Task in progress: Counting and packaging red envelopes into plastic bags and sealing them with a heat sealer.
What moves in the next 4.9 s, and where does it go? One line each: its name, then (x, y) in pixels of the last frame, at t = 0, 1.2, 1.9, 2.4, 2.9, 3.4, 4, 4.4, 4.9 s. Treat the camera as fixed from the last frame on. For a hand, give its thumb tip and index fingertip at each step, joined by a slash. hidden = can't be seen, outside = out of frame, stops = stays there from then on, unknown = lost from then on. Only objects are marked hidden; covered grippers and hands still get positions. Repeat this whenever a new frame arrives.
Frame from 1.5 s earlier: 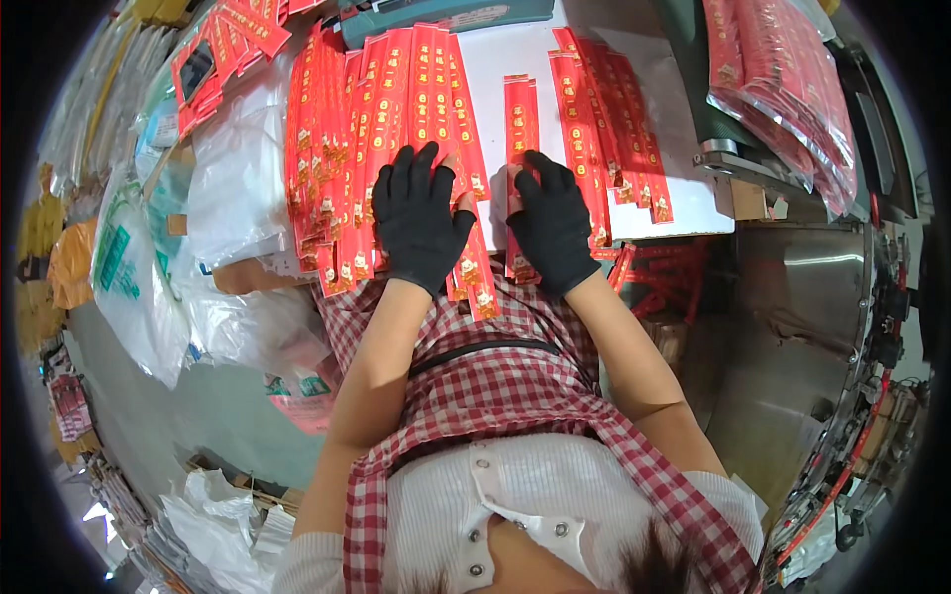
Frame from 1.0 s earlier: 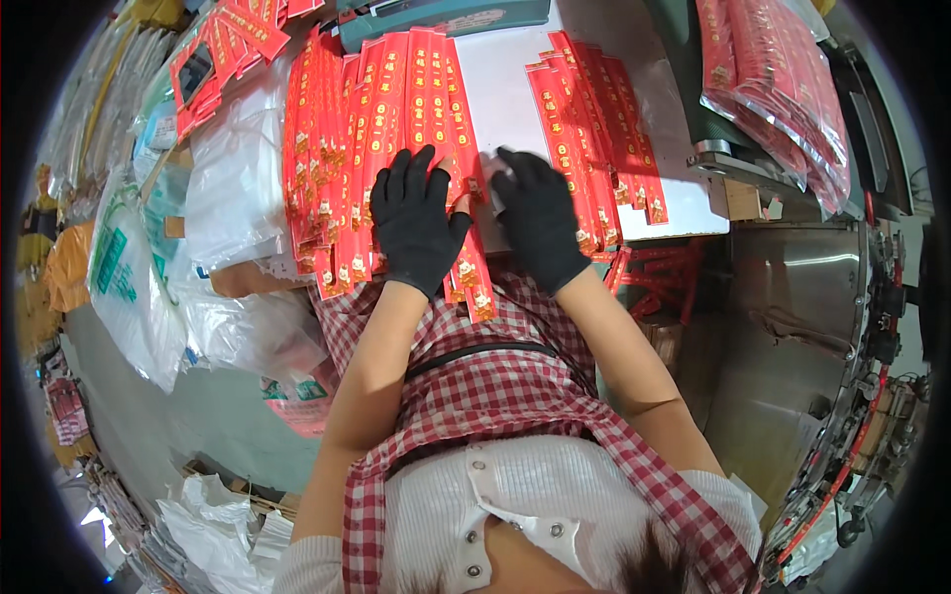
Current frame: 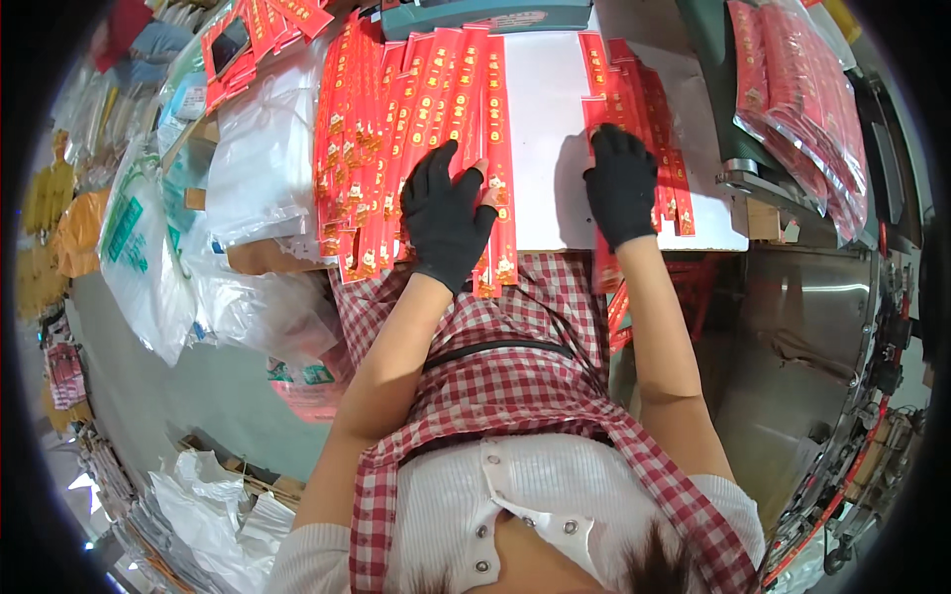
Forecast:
long red envelope: hidden (535, 199) (526, 197) (522, 196) (523, 199) (627, 175) (626, 167) (626, 167) hidden
long red envelope: hidden hidden hidden hidden hidden (486, 132) (512, 136) (497, 140) (598, 126)
long red envelope: hidden hidden hidden (446, 144) (453, 149) (440, 155) (435, 157) (445, 157) (433, 164)
left hand: (491, 195)/(479, 162) (517, 198)/(505, 158) (485, 193)/(478, 163) (479, 195)/(459, 150) (472, 190)/(463, 150) (462, 192)/(443, 152) (459, 191)/(440, 153) (471, 190)/(444, 153) (460, 189)/(430, 155)
right hand: (591, 171)/(597, 131) (584, 157)/(585, 110) (515, 174)/(534, 130) (497, 162)/(504, 120) (501, 180)/(485, 150) (546, 146)/(542, 109) (497, 168)/(495, 139) (481, 188)/(467, 155) (534, 162)/(530, 131)

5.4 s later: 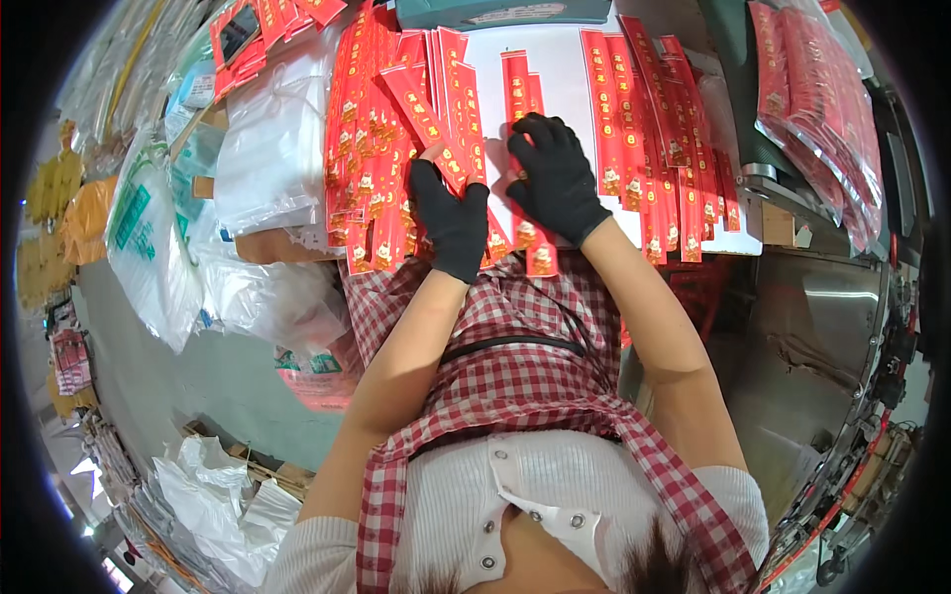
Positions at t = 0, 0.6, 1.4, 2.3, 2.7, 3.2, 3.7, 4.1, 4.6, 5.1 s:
long red envelope: (446, 160) (456, 160) (449, 163) (510, 159) (581, 148) (592, 138) hidden hidden hidden hidden
long red envelope: hidden hidden hidden (465, 126) (465, 126) (508, 127) (529, 127) (551, 123) (548, 126) (579, 117)
left hand: (476, 181)/(445, 145) (482, 182)/(456, 155) (471, 186)/(451, 159) (484, 192)/(471, 157) (436, 200)/(432, 167) (463, 184)/(452, 149) (468, 194)/(457, 149) (479, 191)/(463, 148) (458, 184)/(443, 152) (455, 183)/(444, 149)
right hand: (517, 180)/(513, 140) (508, 158)/(506, 120) (500, 168)/(501, 138) (498, 175)/(488, 135) (567, 155)/(560, 118) (485, 147)/(503, 109) (534, 143)/(535, 106) (556, 143)/(556, 106) (575, 136)/(576, 99) (521, 148)/(512, 110)

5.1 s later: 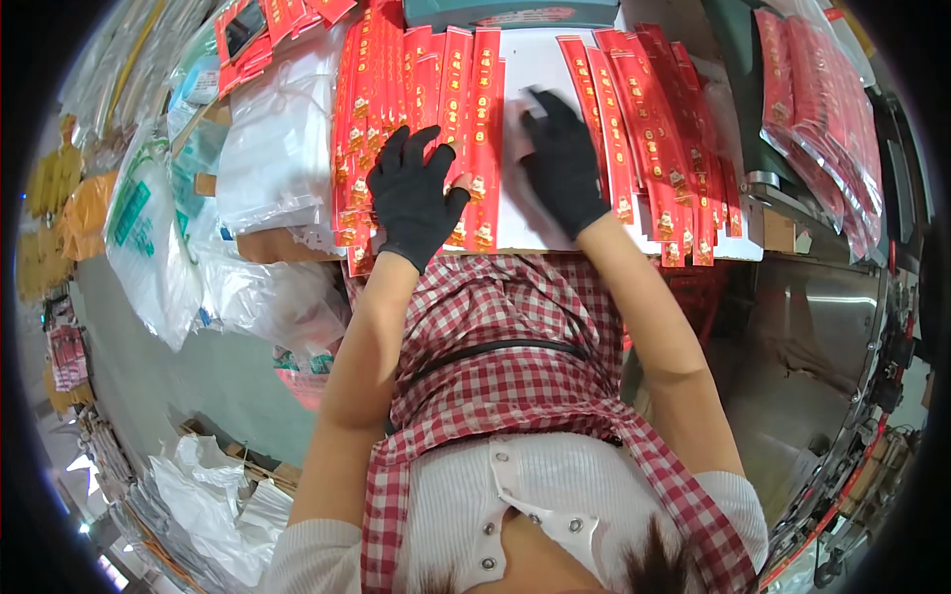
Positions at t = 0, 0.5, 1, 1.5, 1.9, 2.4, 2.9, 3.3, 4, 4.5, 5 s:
long red envelope: hidden (477, 151) (477, 151) (525, 146) (514, 145) (503, 142) (558, 136) (576, 130) hidden hidden hidden
long red envelope: hidden hidden hidden hidden hidden hidden hidden hidden (478, 124) (505, 119) (510, 117)
left hand: (461, 185)/(451, 151) (477, 186)/(464, 150) (441, 177)/(436, 140) (439, 171)/(433, 132) (481, 198)/(456, 139) (488, 197)/(474, 123) (474, 173)/(462, 130) (460, 167)/(456, 129) (458, 171)/(454, 130) (460, 170)/(447, 134) (460, 171)/(455, 134)
right hand: (528, 151)/(520, 113) (532, 167)/(527, 131) (562, 158)/(560, 119) (501, 158)/(505, 121) (477, 160)/(485, 125) (479, 158)/(484, 127) (541, 154)/(543, 119) (483, 180)/(490, 130) (549, 139)/(554, 102) (481, 158)/(502, 116) (514, 139)/(522, 110)

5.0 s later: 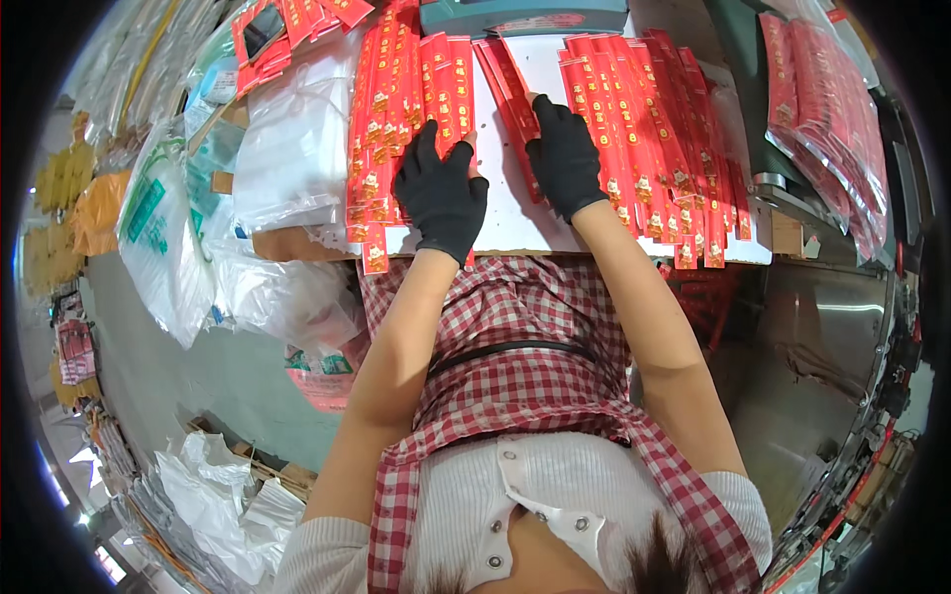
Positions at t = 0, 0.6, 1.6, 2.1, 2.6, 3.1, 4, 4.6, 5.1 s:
long red envelope: (523, 122) (532, 122) (562, 126) (568, 121) hidden hidden hidden hidden hidden
small bunch of red envelopes: hidden hidden hidden hidden (475, 136) (474, 139) (476, 218) (480, 225) (498, 223)
left hand: (474, 174)/(470, 137) (473, 170)/(464, 136) (470, 178)/(462, 138) (472, 162)/(461, 132) (478, 177)/(467, 136) (462, 181)/(456, 155) (496, 218)/(497, 197) (504, 233)/(508, 216) (498, 235)/(508, 214)
right hand: (527, 143)/(535, 115) (532, 142)/(542, 115) (540, 159)/(542, 124) (484, 135)/(506, 125) (559, 129)/(588, 93) (475, 155)/(510, 125) (524, 242)/(528, 216) (585, 206)/(588, 194) (513, 273)/(532, 219)

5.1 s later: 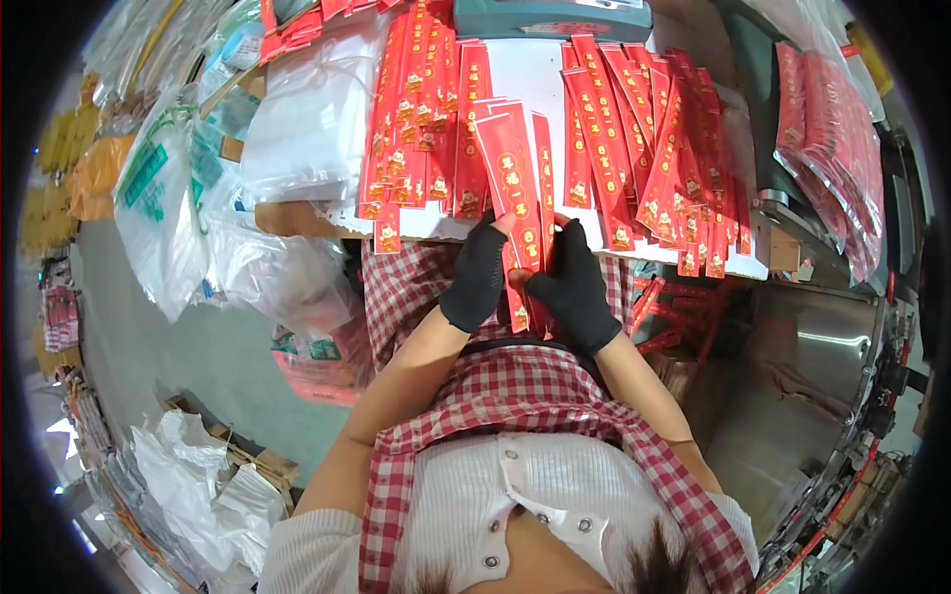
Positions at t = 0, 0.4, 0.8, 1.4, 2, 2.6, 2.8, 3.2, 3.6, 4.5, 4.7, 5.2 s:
bundle of long red envelopes: (654, 156) (654, 156) (654, 156) (654, 156) (654, 156) (654, 156) (654, 156) (654, 156) (654, 156) (636, 141) (631, 142) (613, 169)
small bunch of red envelopes: (519, 208) (585, 189) (598, 133) (598, 133) hidden hidden hidden hidden hidden hidden hidden hidden
small bunch of red envelopes: hidden hidden (471, 127) (486, 126) (553, 127) (483, 180) (469, 184) (483, 187) (489, 190) (553, 163) (562, 155) hidden
left hand: (509, 226)/(520, 207) (528, 211)/(527, 193) (477, 208)/(465, 171) (475, 153)/(470, 124) (512, 175)/(506, 155) (495, 175)/(495, 161) (486, 180)/(485, 166) (488, 174)/(495, 165) (479, 175)/(484, 164) (567, 155)/(505, 107) (605, 154)/(534, 99) (612, 182)/(588, 143)
right hand: (521, 265)/(542, 213) (562, 224)/(600, 184) (537, 157)/(574, 109) (477, 145)/(515, 119) (550, 139)/(563, 131) (513, 196)/(512, 188) (529, 186)/(545, 170) (556, 157)/(599, 114) (510, 202)/(540, 174) (670, 158)/(705, 155) (707, 179)/(732, 194) (586, 216)/(605, 182)

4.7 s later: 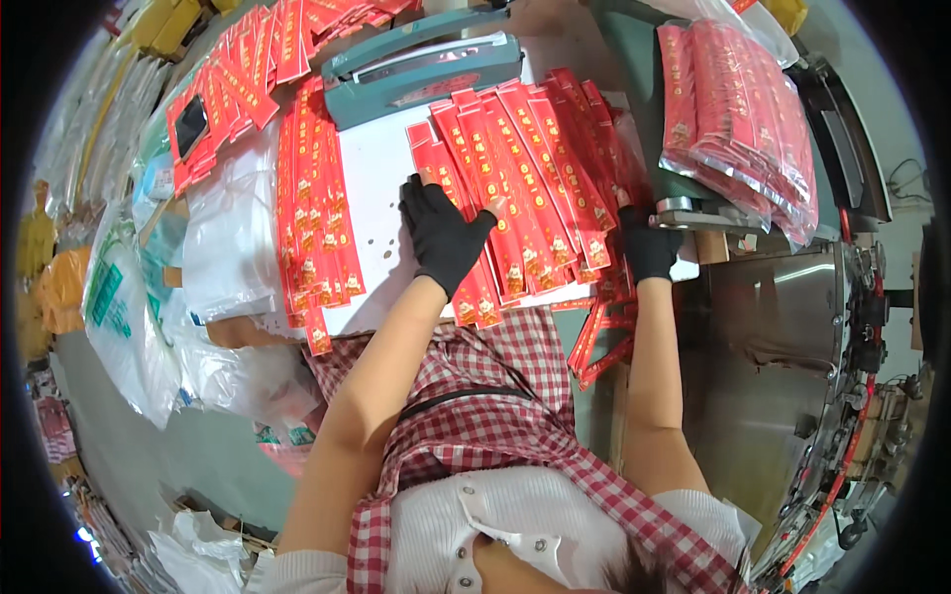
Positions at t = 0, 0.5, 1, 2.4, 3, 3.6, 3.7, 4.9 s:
bundle of long red envelopes: (520, 193) (494, 236) (411, 264) (559, 263) (588, 287) (529, 310) (534, 307) (553, 394)
clear plastic bag: hidden (598, 151) (598, 151) (598, 151) (589, 139) (466, 137) (464, 136) (493, 182)
left hand: (503, 207)/(425, 171) (507, 239)/(482, 203) (428, 218)/(430, 204) (503, 234)/(522, 229) (584, 159)/(565, 145) (452, 229)/(451, 201) (428, 200)/(425, 184) (443, 215)/(436, 212)
right hand: (616, 198)/(650, 201) (491, 278)/(507, 236) (418, 255)/(409, 223) (524, 207)/(488, 180) (597, 234)/(575, 222) (557, 215)/(534, 207) (562, 218)/(539, 209) (552, 247)/(518, 231)

